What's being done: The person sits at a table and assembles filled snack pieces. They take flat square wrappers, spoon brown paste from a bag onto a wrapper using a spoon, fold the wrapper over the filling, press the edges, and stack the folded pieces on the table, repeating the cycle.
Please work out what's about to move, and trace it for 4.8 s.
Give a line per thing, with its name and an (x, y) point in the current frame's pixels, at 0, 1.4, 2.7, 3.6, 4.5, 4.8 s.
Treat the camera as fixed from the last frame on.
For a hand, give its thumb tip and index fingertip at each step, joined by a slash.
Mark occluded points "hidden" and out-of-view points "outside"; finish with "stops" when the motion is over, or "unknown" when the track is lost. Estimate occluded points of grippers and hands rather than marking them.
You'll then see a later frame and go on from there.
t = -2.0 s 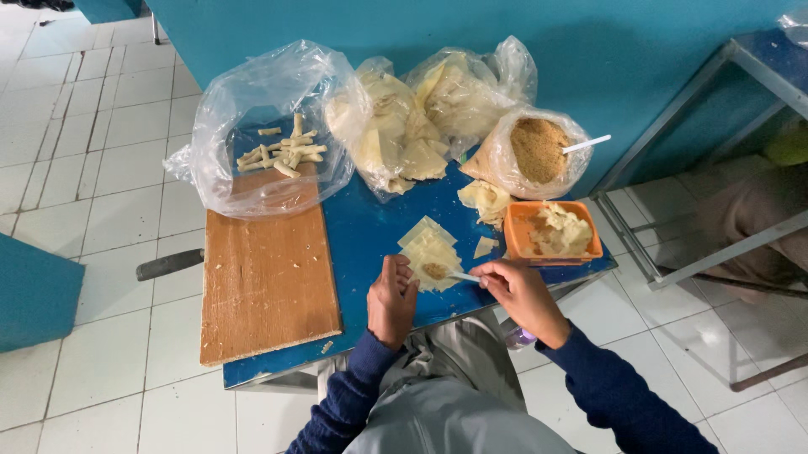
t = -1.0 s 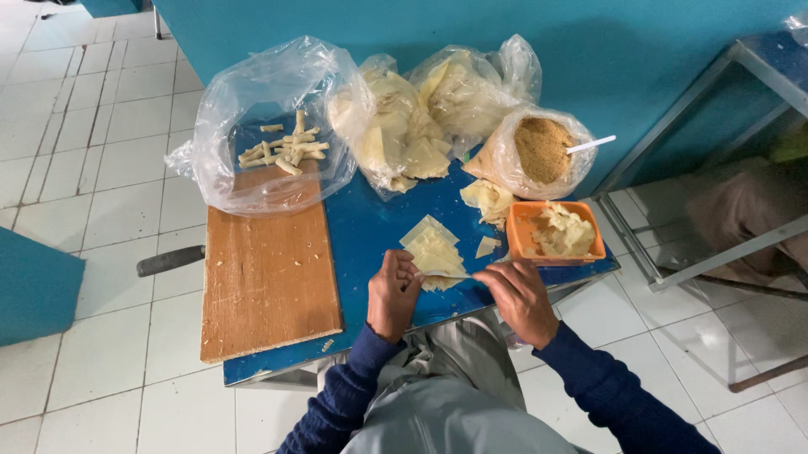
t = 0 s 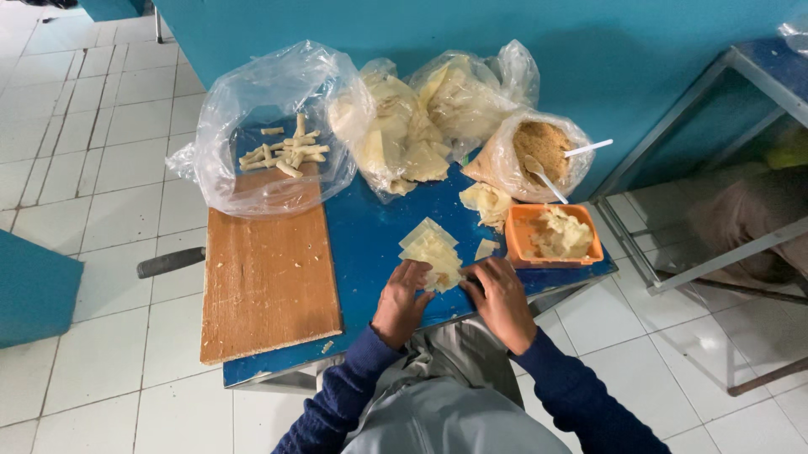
pale pastry wrapper: (437, 267) (435, 266) (431, 261) (425, 266) (428, 240) hidden
left hand: (432, 296)/(429, 269) (436, 298)/(432, 276) (426, 275)/(426, 266) (417, 280)/(416, 260) (435, 298)/(440, 270) (440, 301)/(446, 273)
right hand: (464, 282)/(466, 272) (452, 276)/(449, 269) (437, 275)/(437, 268) (447, 277)/(434, 261) (427, 240)/(410, 207) (393, 145)/(388, 113)

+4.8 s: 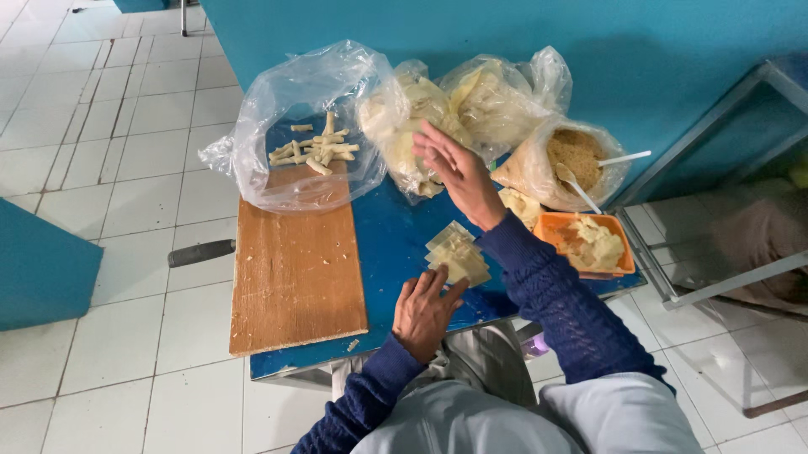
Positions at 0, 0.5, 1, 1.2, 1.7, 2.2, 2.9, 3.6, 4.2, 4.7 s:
pale pastry wrapper: hidden hidden hidden hidden hidden (338, 172) (443, 284) (472, 301) stops
left hand: (459, 305)/(466, 277) (444, 299)/(447, 279) (338, 158)/(310, 141) (332, 154)/(313, 139) (326, 150)/(312, 137) (353, 169)/(349, 150) (440, 288)/(440, 278) (471, 304)/(469, 296) (475, 307)/(473, 301) (479, 314)/(477, 302)
right hand: (423, 147)/(419, 115) (584, 196)/(593, 180) (573, 243)/(565, 228) (560, 283)/(561, 262) (563, 282)/(574, 259) (563, 274)/(568, 263) (558, 271)/(566, 260) (560, 268)/(568, 258) (555, 273)/(568, 261) (490, 322)/(478, 299)

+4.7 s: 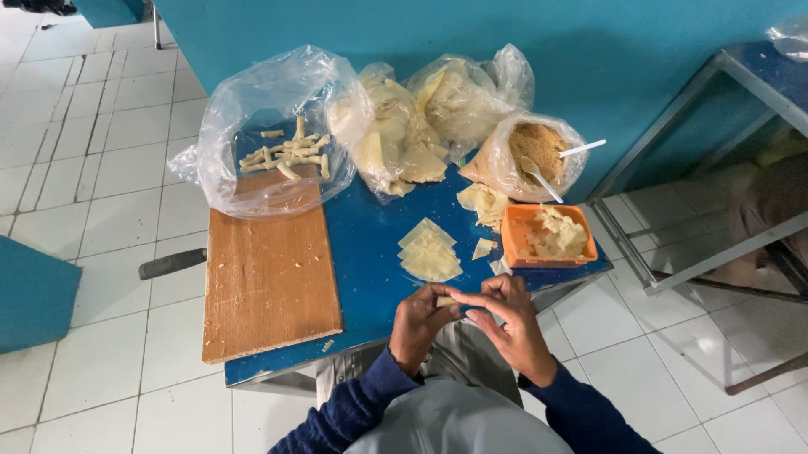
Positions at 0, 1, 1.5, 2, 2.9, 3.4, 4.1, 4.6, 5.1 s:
white plastic spoon: (542, 180) (542, 180) (542, 180) (542, 180) (541, 181) (533, 181) (478, 229) (450, 268) (515, 230)
left hand: (459, 309)/(456, 297) (452, 317)/(451, 308) (453, 318)/(450, 307) (433, 307)/(426, 293) (421, 271)/(404, 251) (419, 272)/(410, 262) (412, 268)/(405, 250) (414, 272)/(409, 261) (410, 263)/(409, 261)
right hand: (468, 315)/(455, 294) (460, 323)/(468, 308) (459, 324)/(466, 314) (450, 304)/(452, 292) (554, 205)/(565, 190) (550, 192)/(548, 186) (513, 246)/(503, 236) (480, 281)/(473, 270) (537, 249)/(538, 240)

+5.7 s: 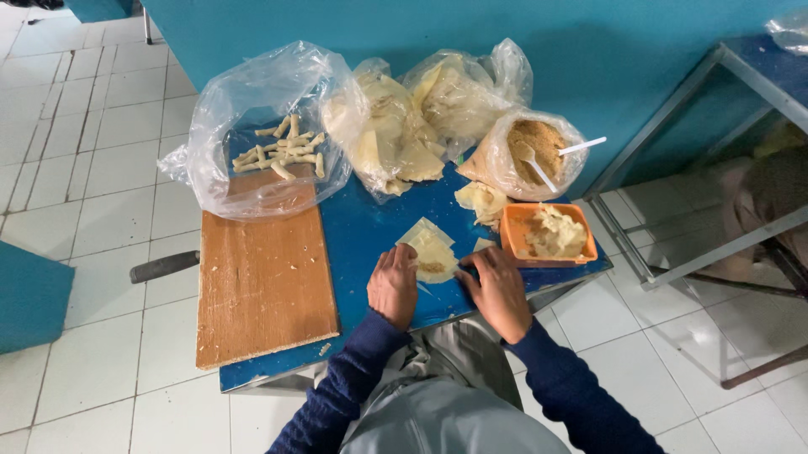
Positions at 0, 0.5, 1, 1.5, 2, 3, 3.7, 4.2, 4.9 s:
white plastic spoon: (537, 169) (537, 169) (537, 169) (537, 169) (537, 169) (537, 169) (537, 169) (538, 168) (543, 133)
pale pastry wrapper: (432, 260) (433, 261) (433, 262) (433, 257) (434, 256) (431, 240) hidden hidden hidden
left hand: (413, 266)/(412, 256) (418, 262)/(418, 250) (431, 282)/(430, 265) (428, 259)/(430, 258) (431, 264)/(429, 257) (432, 288)/(430, 262) (449, 298)/(449, 263) (411, 270)/(412, 252) (411, 268)/(397, 257)
right hand: (460, 270)/(466, 261) (457, 269)/(456, 263) (450, 272)/(447, 265) (442, 267)/(439, 259) (440, 265)/(440, 257) (451, 250)/(436, 219) (405, 147)/(396, 122) (549, 185)/(560, 178) (557, 141)/(547, 128)

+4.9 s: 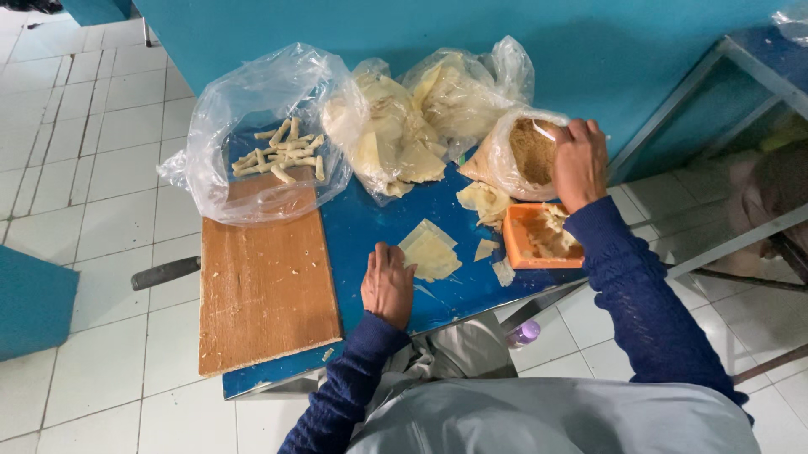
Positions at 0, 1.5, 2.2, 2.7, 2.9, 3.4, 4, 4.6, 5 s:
white plastic spoon: (545, 131) (468, 244) (454, 262) (548, 177) (543, 180) (474, 232) (457, 262) (508, 214) (548, 176)
left hand: (413, 269)/(399, 258) (412, 267)/(405, 257) (408, 262)/(411, 261) (412, 266)/(412, 254) (411, 266)/(409, 249) stops
right hand: (560, 139)/(550, 125) (500, 261)/(492, 246) (492, 279)/(475, 261) (573, 197)/(566, 184) (570, 194)/(563, 183) (508, 243)/(498, 231) (495, 277)/(479, 259) (524, 210)/(516, 195) (460, 264)/(465, 259)

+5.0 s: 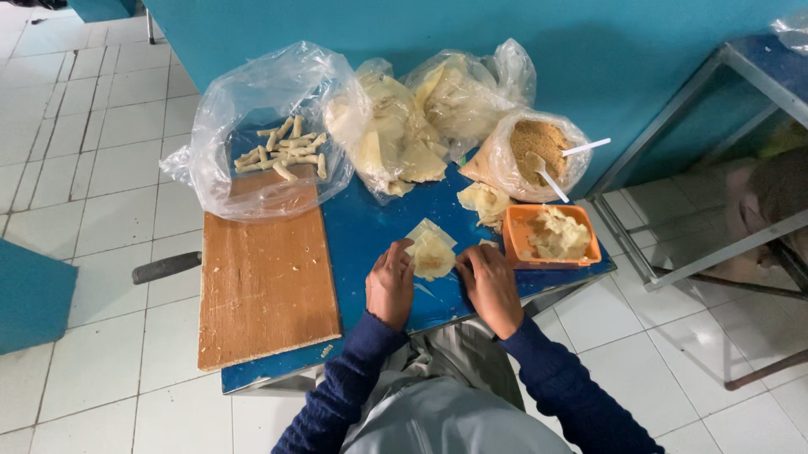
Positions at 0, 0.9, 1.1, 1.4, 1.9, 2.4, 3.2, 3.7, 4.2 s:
left hand: (410, 263)/(410, 243) (430, 273)/(428, 260) (423, 253)/(424, 253) (424, 251)/(427, 251) (424, 251)/(428, 252) (424, 250)/(427, 248) (425, 250)/(424, 249) (423, 251)/(425, 247) (420, 275)/(422, 254)
right hand: (459, 264)/(464, 259) (450, 258)/(450, 255) (444, 251)/(447, 247) (444, 258)/(437, 251) (441, 259)/(438, 252) (435, 259)/(434, 248) (433, 253)/(433, 248) (443, 253)/(435, 246) (447, 253)/(429, 228)

